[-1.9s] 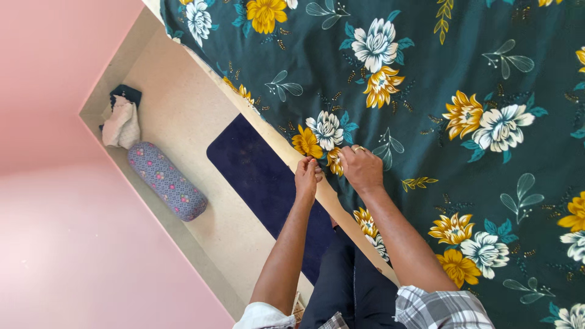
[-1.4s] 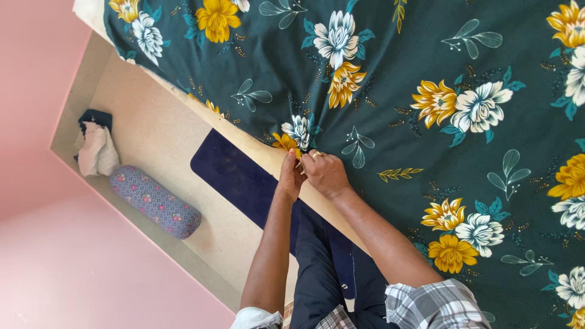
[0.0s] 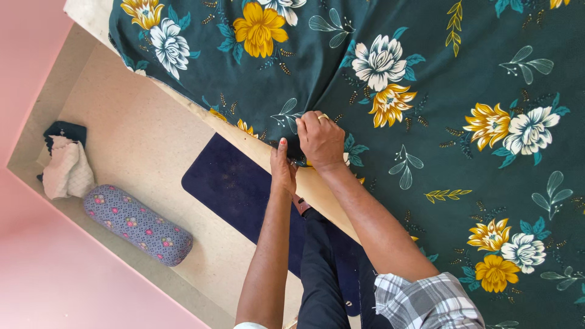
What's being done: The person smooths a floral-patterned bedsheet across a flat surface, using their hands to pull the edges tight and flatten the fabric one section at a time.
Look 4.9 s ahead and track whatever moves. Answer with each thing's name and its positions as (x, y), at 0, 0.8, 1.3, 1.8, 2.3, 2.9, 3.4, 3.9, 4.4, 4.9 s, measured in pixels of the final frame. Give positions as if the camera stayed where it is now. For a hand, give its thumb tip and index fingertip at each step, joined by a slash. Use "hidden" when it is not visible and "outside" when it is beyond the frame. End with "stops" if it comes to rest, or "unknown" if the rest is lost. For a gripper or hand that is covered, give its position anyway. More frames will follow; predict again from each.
dark green floral bedsheet: (430, 114) (411, 89) (398, 56) (374, 61) (391, 77) (372, 71) (341, 52) (333, 44) (348, 32) (363, 35)
left hand: (283, 140)/(282, 135) (260, 131)/(260, 128) (244, 126)/(244, 122) (248, 120)/(249, 119) (250, 124)/(250, 126) (227, 115)/(232, 115) (183, 88)/(182, 90) (114, 20)/(110, 21) outside outside
right hand: (300, 119)/(309, 124) (293, 116)/(304, 102) (268, 88)/(273, 85) (251, 75)/(260, 76) (244, 73)/(250, 77) (206, 63)/(217, 40) (187, 46)/(190, 45) (192, 73)/(194, 72) (204, 54)/(207, 51) (226, 87)/(230, 85)

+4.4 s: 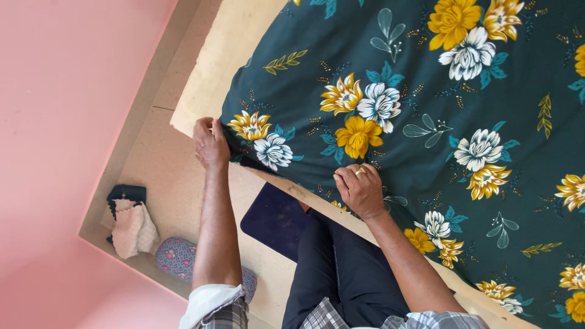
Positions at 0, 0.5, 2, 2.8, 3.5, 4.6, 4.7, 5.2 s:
dark green floral bedsheet: (439, 123) (449, 122) (438, 133) (440, 141) (423, 140) (405, 126) (403, 125) (404, 130)
left hand: (218, 121)/(211, 121) (226, 108)/(225, 113) (288, 16)/(284, 17) (278, 19)/(274, 27) (281, 57)/(269, 40) (254, 127)/(237, 125) (253, 129)/(240, 124) (246, 131)/(240, 114)
right hand: (335, 176)/(339, 174) (355, 201)/(359, 199) (360, 219)/(349, 221) (383, 238)/(370, 229) (384, 246)/(375, 244) (386, 209)/(384, 205) (385, 210)/(385, 205) (384, 211)/(380, 207)

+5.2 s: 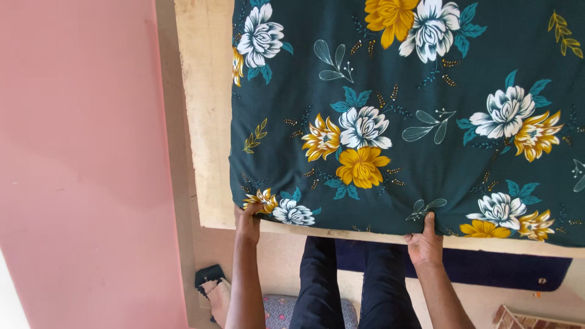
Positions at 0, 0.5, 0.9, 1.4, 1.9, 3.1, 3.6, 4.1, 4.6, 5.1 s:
dark green floral bedsheet: (411, 114) (416, 110) (416, 91) (427, 73) (437, 60) (428, 60) (434, 65) (414, 94) (435, 93) (436, 108)
left hand: (258, 203)/(248, 188) (282, 168)/(258, 145) (272, 156)/(242, 138) (267, 155)/(232, 143) (264, 145)/(245, 138) outside outside unknown
right hand: (432, 213)/(426, 208) (461, 189)/(493, 177) (466, 148)/(504, 132) (439, 118)/(464, 98) (442, 117)/(465, 98) (445, 114)/(468, 98) (451, 117)/(469, 102) (452, 119)/(471, 102) (451, 116)/(474, 98) (451, 182)/(479, 155)

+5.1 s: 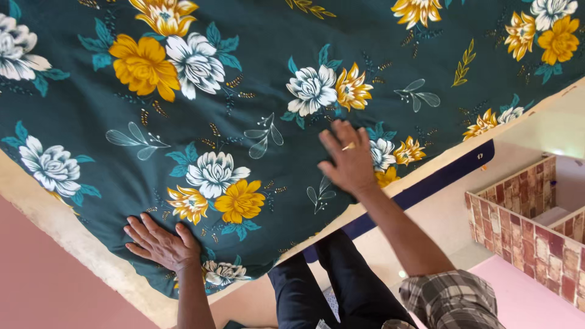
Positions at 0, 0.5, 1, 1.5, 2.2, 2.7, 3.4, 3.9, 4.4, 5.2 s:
dark green floral bedsheet: (279, 105) (276, 117) (282, 99) (298, 74) (289, 18) (283, 1) (317, 12) outside (306, 3) (253, 13)
left hand: (177, 223)/(142, 215) (178, 223)/(141, 216) (179, 223)/(141, 216) (175, 222)/(139, 215) (64, 82)/outside outside (243, 54)/(211, 18) (285, 83)/(252, 53) (239, 142)/(206, 120) (223, 170)/(187, 162)
right hand: (322, 167)/(324, 135) (430, 156)/(430, 154) (432, 145)/(428, 144) (439, 94)/(466, 74) (402, 43)/(434, 16) (410, 42)/(438, 17) (412, 38)/(437, 14) outside (340, 52)/(351, 18) outside

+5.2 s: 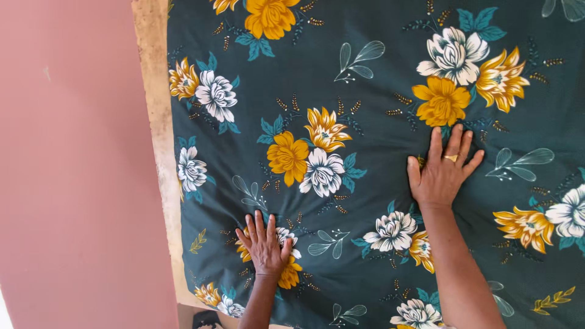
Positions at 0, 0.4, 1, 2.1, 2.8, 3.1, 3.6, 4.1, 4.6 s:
dark green floral bedsheet: (388, 155) (367, 160) (355, 171) (415, 198) (530, 220) (584, 239) outside outside outside
left hand: (291, 239)/(271, 217) (237, 264)/(210, 255) (224, 271)/(198, 268) (300, 280)/(285, 251) outside/(464, 302) outside outside outside outside
right hand: (410, 154)/(437, 128) (415, 155)/(439, 129) (335, 187)/(345, 158) (494, 316)/(538, 317) outside outside outside outside outside

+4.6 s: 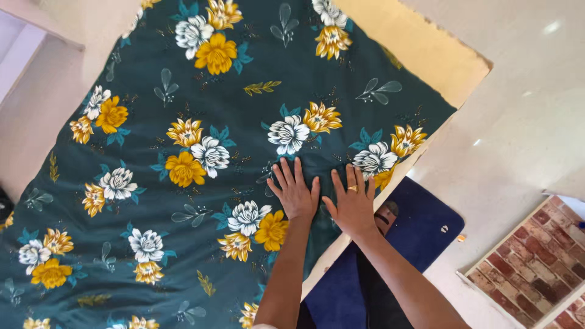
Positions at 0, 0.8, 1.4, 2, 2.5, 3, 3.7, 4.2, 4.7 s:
dark green floral bedsheet: (174, 201) (203, 164) (192, 174) (189, 144) (201, 134) (199, 139) (198, 181) (222, 184) (211, 164)
left hand: (311, 186)/(292, 166) (311, 180)/(291, 161) (313, 184)/(293, 166) (274, 108)/(245, 100) unknown
right hand: (321, 199)/(334, 172) (387, 112)/(403, 83) (369, 95)/(375, 64) (374, 90)/(379, 65) (373, 90)/(379, 68) (374, 91)/(378, 68) (379, 106)/(364, 89) (315, 80)/(292, 65) (312, 79)/(288, 63)

